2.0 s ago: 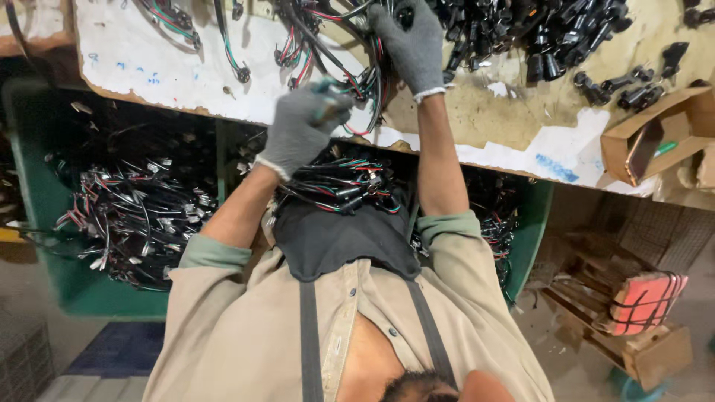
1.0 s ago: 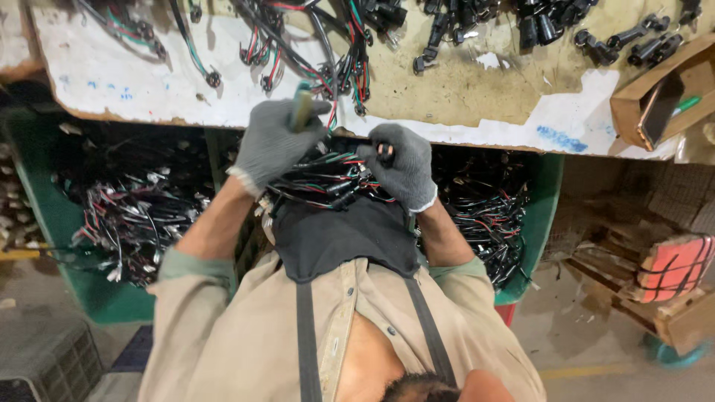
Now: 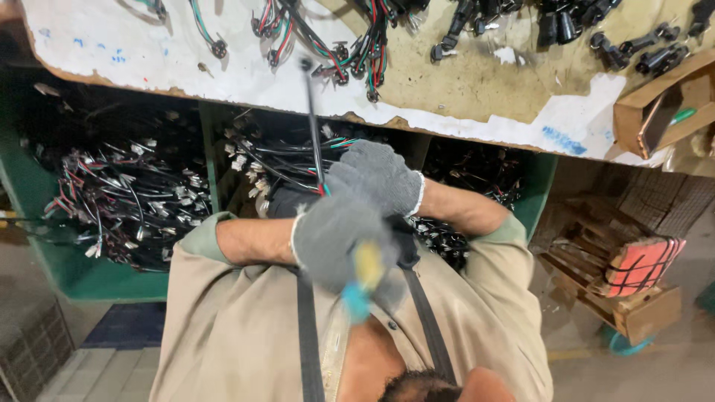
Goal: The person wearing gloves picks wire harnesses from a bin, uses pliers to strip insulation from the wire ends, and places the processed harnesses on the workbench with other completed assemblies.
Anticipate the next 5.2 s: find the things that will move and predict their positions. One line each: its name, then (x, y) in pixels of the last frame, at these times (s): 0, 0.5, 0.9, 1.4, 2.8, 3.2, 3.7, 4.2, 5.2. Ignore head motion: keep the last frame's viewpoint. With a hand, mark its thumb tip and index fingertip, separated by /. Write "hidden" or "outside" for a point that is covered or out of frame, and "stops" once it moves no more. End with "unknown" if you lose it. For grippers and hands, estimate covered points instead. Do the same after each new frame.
teal and yellow handled pliers: (362, 279) (323, 92) (336, 77) (325, 110) (296, 77) (301, 77) (323, 125) (295, 182) (306, 67)
black wire harness with red and green leads: hidden hidden hidden hidden hidden hidden (367, 100) (325, 103) hidden
black ignition switch barrel: hidden hidden (477, 35) (386, 155) hidden hidden hidden hidden hidden
black ignition switch barrel: hidden hidden hidden hidden hidden (492, 41) (372, 158) hidden hidden
left hand: (367, 252)/(382, 232) (338, 103)/(340, 89) (325, 98)/(334, 80) (356, 145)/(363, 118) (308, 89)/(303, 78) (307, 86)/(306, 75) (359, 154)/(363, 129) (356, 187)/(358, 177) (299, 85)/(308, 75)
right hand: (340, 203)/(334, 185) (438, 37)/(463, 30) (457, 38)/(484, 15) (352, 158)/(368, 123) (403, 2)/outside (489, 45)/(483, 27) (352, 189)/(344, 129) (346, 184)/(331, 147) unknown

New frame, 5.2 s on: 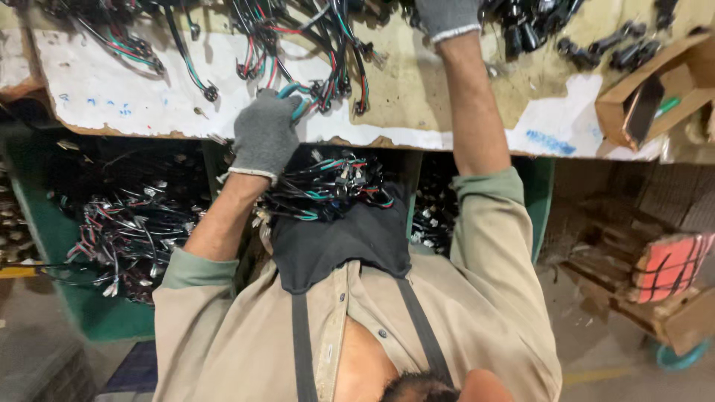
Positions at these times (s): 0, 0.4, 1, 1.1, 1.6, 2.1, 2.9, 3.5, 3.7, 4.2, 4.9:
teal and yellow handled pliers: (295, 100) (280, 102) (322, 144) (282, 155) (360, 166) (329, 111) (248, 108) (317, 137) (323, 137) (303, 232) (352, 94)
black wire harness with red and green leads: hidden (331, 85) (356, 116) (355, 119) (268, 150) hidden hidden hidden hidden hidden hidden
black wire harness with red and green leads: hidden hidden hidden hidden hidden hidden (318, 65) (370, 103) (378, 108) (326, 134) hidden
black ignition switch barrel: hidden hidden hidden hidden hidden hidden (450, 59) (377, 165) (374, 167) hidden hidden
left hand: (290, 118)/(298, 108) (303, 121)/(303, 103) (344, 170)/(352, 132) (315, 173)/(313, 131) (366, 189)/(371, 170) (326, 129)/(326, 109) (289, 117)/(293, 93) (350, 159)/(353, 135) (361, 158)/(363, 136) (372, 234)/(375, 226) (363, 108)/(353, 94)

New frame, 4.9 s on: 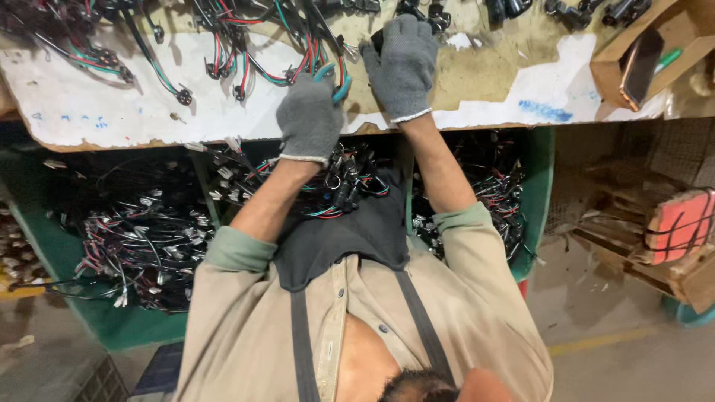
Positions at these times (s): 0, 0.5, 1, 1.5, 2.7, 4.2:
teal and yellow handled pliers: (333, 82) (361, 47) (333, 65) (337, 91) (224, 155) (332, 130)
black wire harness with red and green leads: hidden hidden hidden (329, 40) (333, 97) hidden
black ignition switch barrel: (380, 41) (421, 85) (421, 117) (436, 127) (351, 158) hidden
left hand: (346, 95)/(334, 81) (361, 67)/(355, 56) (350, 69)/(340, 62) (344, 95)/(339, 89) (304, 165)/(302, 146) (351, 147)/(343, 130)
right hand: (368, 49)/(388, 35) (428, 76)/(414, 79) (407, 110)/(414, 114) (414, 116)/(430, 118) (330, 179)/(345, 155) (353, 158)/(353, 144)

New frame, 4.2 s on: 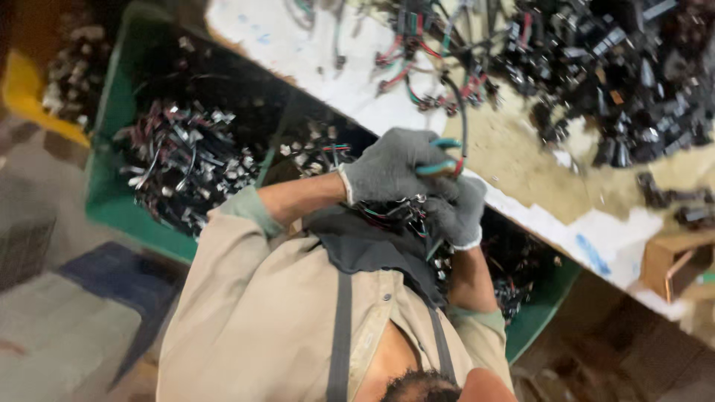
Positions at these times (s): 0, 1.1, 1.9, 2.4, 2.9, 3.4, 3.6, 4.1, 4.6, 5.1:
teal and yellow handled pliers: (440, 160) (404, 111) (412, 148) (346, 149) (461, 115) (422, 105) (427, 104) (408, 137) (331, 101) (411, 169)
black wire harness with red and green leads: hidden hidden (468, 149) (429, 165) (370, 191) hidden hidden hidden hidden hidden
black wire harness with red and green leads: hidden hidden hidden hidden hidden hidden hidden (455, 135) (447, 156) (454, 157)
black ignition switch barrel: hidden (535, 112) (439, 192) hidden hidden hidden hidden hidden hidden hidden
black ignition switch barrel: hidden hidden hidden hidden hidden hidden (530, 93) (430, 182) (415, 199) (427, 204)
left hand: (446, 182)/(448, 165) (414, 130)/(412, 125) (427, 180)/(443, 157) (396, 188)/(402, 172) (464, 138)/(459, 126) (423, 134)/(419, 108) (429, 125)/(426, 111) (418, 166)/(432, 148) (373, 131)/(382, 146) (424, 199)/(432, 179)
right hand: (425, 192)/(430, 182) (525, 115)/(552, 99) (411, 189)/(431, 164) (384, 206)/(404, 192) (379, 238)/(388, 205) (489, 69)/(498, 52) (506, 97)/(528, 86) (405, 184)/(424, 154) (389, 206)/(413, 188) (393, 223)/(412, 183)

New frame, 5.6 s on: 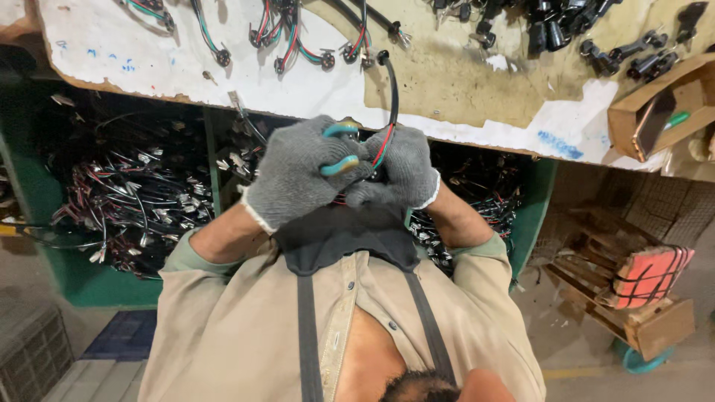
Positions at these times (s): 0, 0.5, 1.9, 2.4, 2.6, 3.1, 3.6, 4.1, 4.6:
teal and yellow handled pliers: (340, 150) (267, 168) (288, 32) (230, 60) (318, 94) (347, 116) (340, 239) (354, 50) (355, 35)
black wire harness with red and green leads: (393, 114) (380, 122) hidden hidden hidden hidden hidden hidden hidden
black wire harness with red and green leads: hidden hidden hidden (308, 11) (391, 83) (402, 100) (370, 128) hidden hidden
black ignition switch barrel: hidden hidden hidden (480, 24) (386, 127) (384, 148) hidden hidden hidden
black ignition switch barrel: hidden hidden hidden hidden (436, 48) (436, 48) (436, 48) (436, 48) (458, 66)
left hand: (355, 167)/(359, 153) (341, 190)/(340, 175) (306, 58)/(292, 32) (295, 79)/(293, 44) (352, 129)/(354, 96) (371, 138)/(377, 111) (382, 241)/(392, 223) (368, 50)/(357, 45) (355, 61)/(348, 44)
right hand: (351, 198)/(353, 149) (335, 185)/(348, 164) unknown

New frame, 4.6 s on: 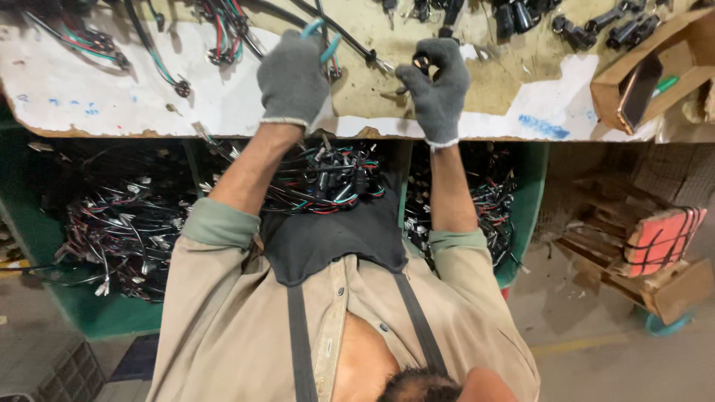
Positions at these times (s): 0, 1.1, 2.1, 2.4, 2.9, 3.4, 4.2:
teal and yellow handled pliers: (320, 41) (171, 142) (313, 65) (321, 62) (308, 134) (348, 290) (264, 91)
black wire harness with red and green leads: (321, 22) (367, 113) hidden hidden hidden hidden hidden
black wire harness with red and green leads: hidden hidden (286, 26) (294, 23) (354, 122) (279, 151) hidden
black ignition switch barrel: (423, 63) (358, 170) hidden hidden hidden hidden hidden
black ignition switch barrel: hidden hidden (455, 4) (433, 76) (352, 151) hidden hidden
left hand: (324, 68)/(314, 52) (298, 167)/(286, 128) (318, 80)/(315, 73) (323, 72)/(320, 52) (333, 151)/(338, 118) (368, 245)/(386, 224) (288, 94)/(280, 93)
right hand: (397, 66)/(416, 53) (333, 181)/(349, 161) outside (410, 63)/(420, 62) (331, 183)/(329, 131) (328, 201)/(326, 184) outside

